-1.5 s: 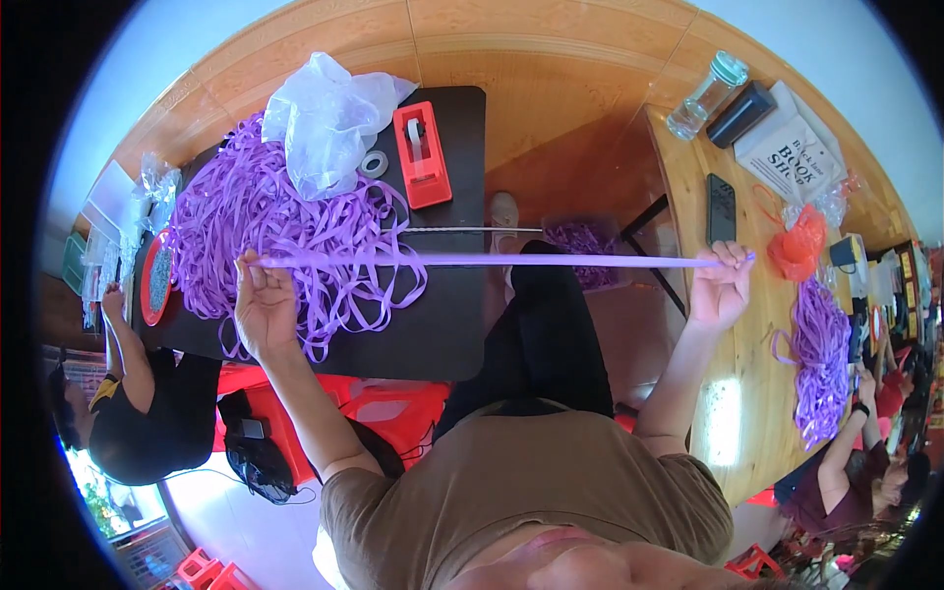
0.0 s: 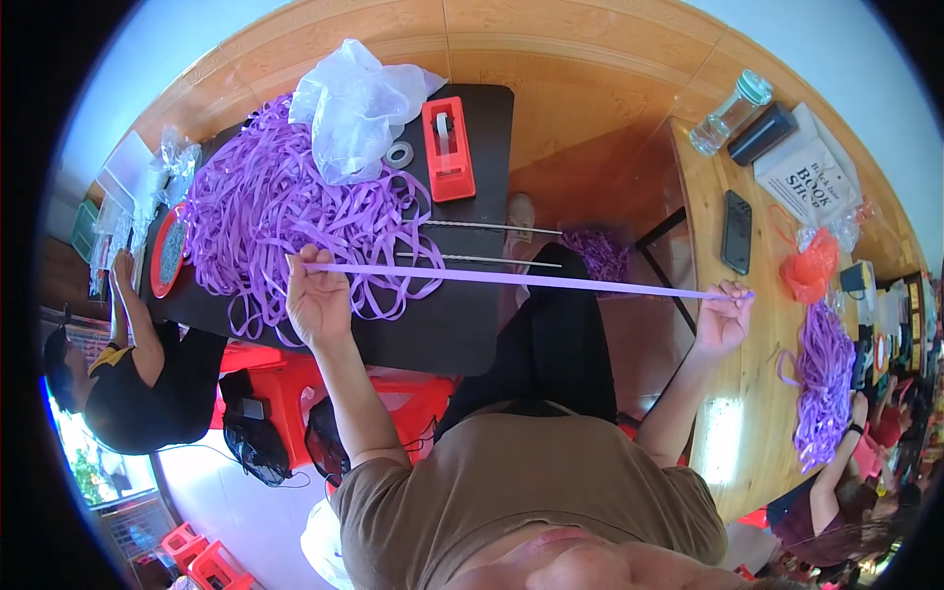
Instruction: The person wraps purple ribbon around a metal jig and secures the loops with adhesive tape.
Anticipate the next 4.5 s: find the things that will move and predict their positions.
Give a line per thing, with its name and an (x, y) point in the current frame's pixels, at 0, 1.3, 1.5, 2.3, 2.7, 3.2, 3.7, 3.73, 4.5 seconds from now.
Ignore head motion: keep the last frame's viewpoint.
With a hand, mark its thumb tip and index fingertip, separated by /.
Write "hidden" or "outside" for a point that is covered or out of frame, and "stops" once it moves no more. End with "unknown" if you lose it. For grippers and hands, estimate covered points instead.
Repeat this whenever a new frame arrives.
purple ribbon strip: (516, 279) (526, 282) (529, 281) (565, 301) (542, 345) (537, 338) (540, 333) (540, 334) (571, 320)
left hand: (289, 262)/(297, 256) (303, 256)/(314, 255) (310, 259)/(317, 257) (481, 295)/(492, 284) (524, 317)/(528, 305) (527, 322)/(531, 312) (531, 334)/(535, 330) (531, 334)/(535, 330) (553, 347)/(555, 324)
right hand: (754, 299)/(750, 298) (749, 299)/(743, 299) (751, 300)/(746, 297) (629, 302)/(633, 289) (552, 324)/(554, 310) (551, 328)/(551, 314) (551, 339)/(552, 328) (551, 340)/(553, 328) (588, 305)/(588, 291)

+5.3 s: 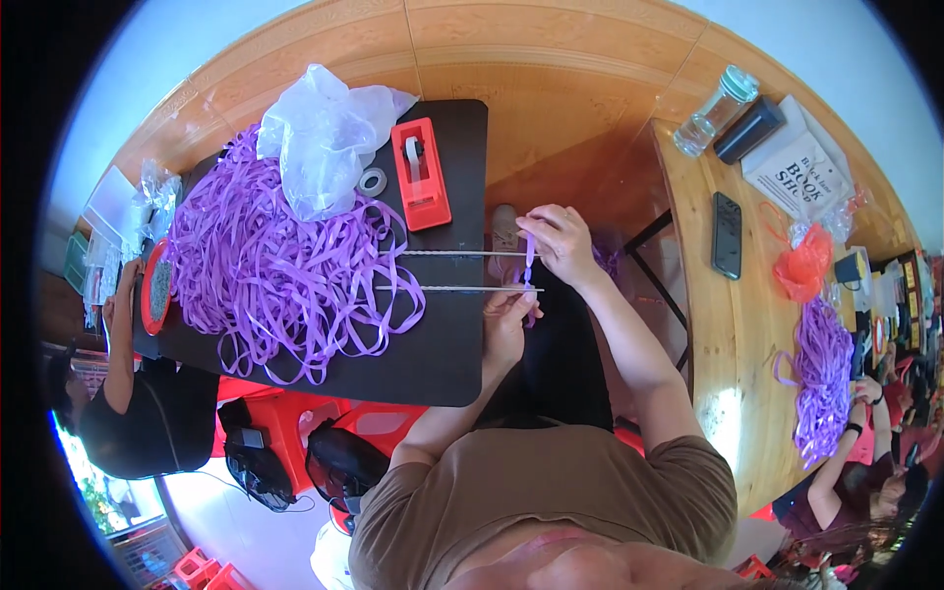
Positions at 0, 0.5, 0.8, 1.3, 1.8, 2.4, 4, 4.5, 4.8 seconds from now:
purple ribbon strip: (529, 265) (513, 273) (516, 302) (510, 328) (508, 331) (510, 324) (515, 259) (510, 272) (511, 292)
left hand: (531, 298)/(532, 292) (515, 298)/(519, 295) (531, 361)/(534, 360) (515, 382)/(516, 384) (510, 375)/(504, 362) (515, 382)/(516, 381) (524, 303)/(514, 277) (516, 283)/(522, 277) (513, 333)/(524, 330)
right hand: (528, 237)/(524, 224) (499, 272)/(495, 261) (513, 333)/(512, 327) (509, 420)/(513, 424) (504, 432)/(503, 431) (536, 343)/(531, 328) (505, 225)/(503, 230) (511, 312)/(496, 310) (523, 374)/(519, 376)

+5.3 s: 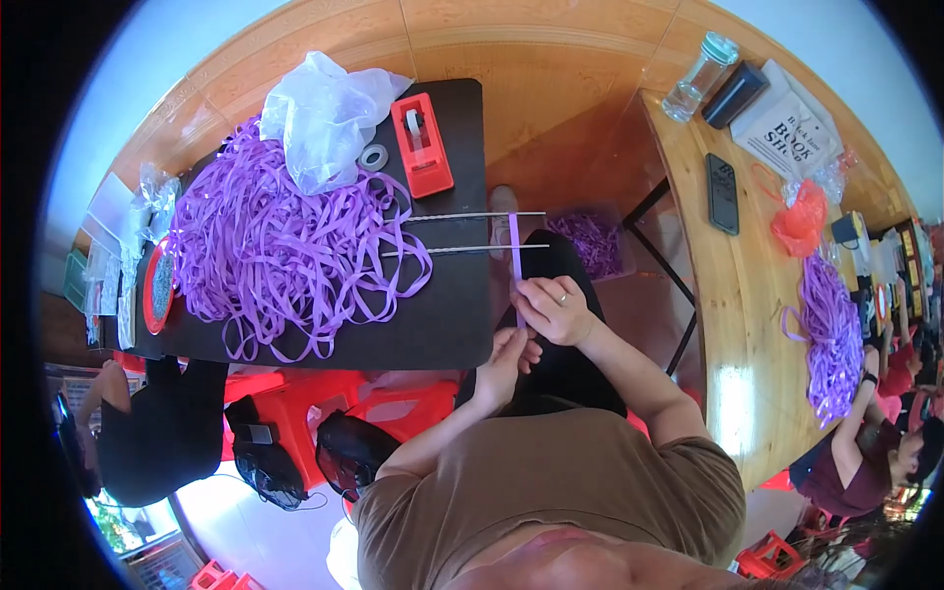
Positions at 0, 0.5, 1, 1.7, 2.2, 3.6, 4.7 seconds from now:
purple ribbon strip: (516, 263) (519, 265) (514, 219) (511, 237) (509, 232) (514, 235) hidden
piece of clear adhesive tape: hidden hidden hidden hidden hidden (422, 149) (437, 177)
left hand: (519, 332)/(532, 336) (528, 342)/(532, 344) (531, 292)/(518, 269) (515, 240)/(512, 225) (516, 247)/(512, 233) (474, 240)/(525, 246) (483, 245)/(520, 244)
right hand: (530, 316)/(519, 297) (525, 293)/(523, 282) (504, 192)/(509, 196) (529, 248)/(522, 234) (517, 262)/(509, 258) (436, 151)/(441, 159) (438, 188)/(444, 190)

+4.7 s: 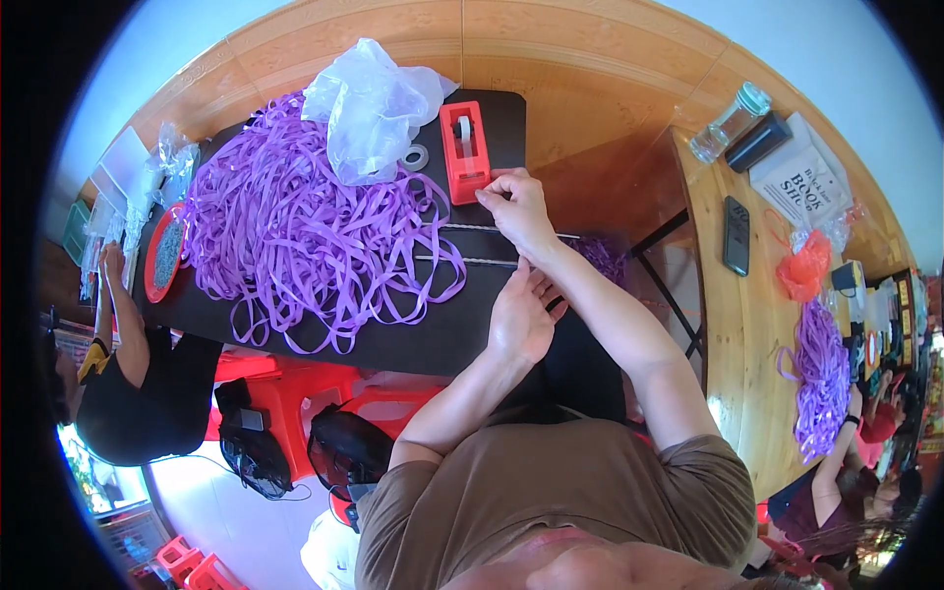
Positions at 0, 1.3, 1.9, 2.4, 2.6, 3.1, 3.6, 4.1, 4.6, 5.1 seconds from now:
piece of clear adhesive tape: (478, 187) (544, 252) hidden hidden hidden (554, 257) (554, 254) (554, 258) (549, 258) (536, 257)
left hand: (518, 262)/(552, 264) (516, 265)/(554, 268) (524, 269)/(553, 267) (533, 277)/(551, 270) (531, 278)/(553, 270) stops
right hand: (478, 198)/(483, 201) (546, 256)/(561, 255) (545, 256)/(557, 252) (545, 256)/(558, 252) (554, 254)/(562, 258) (571, 252)/(556, 254) (566, 251)/(558, 247) (567, 259)/(567, 258) (555, 256)/(549, 255) (535, 254)/(530, 253)

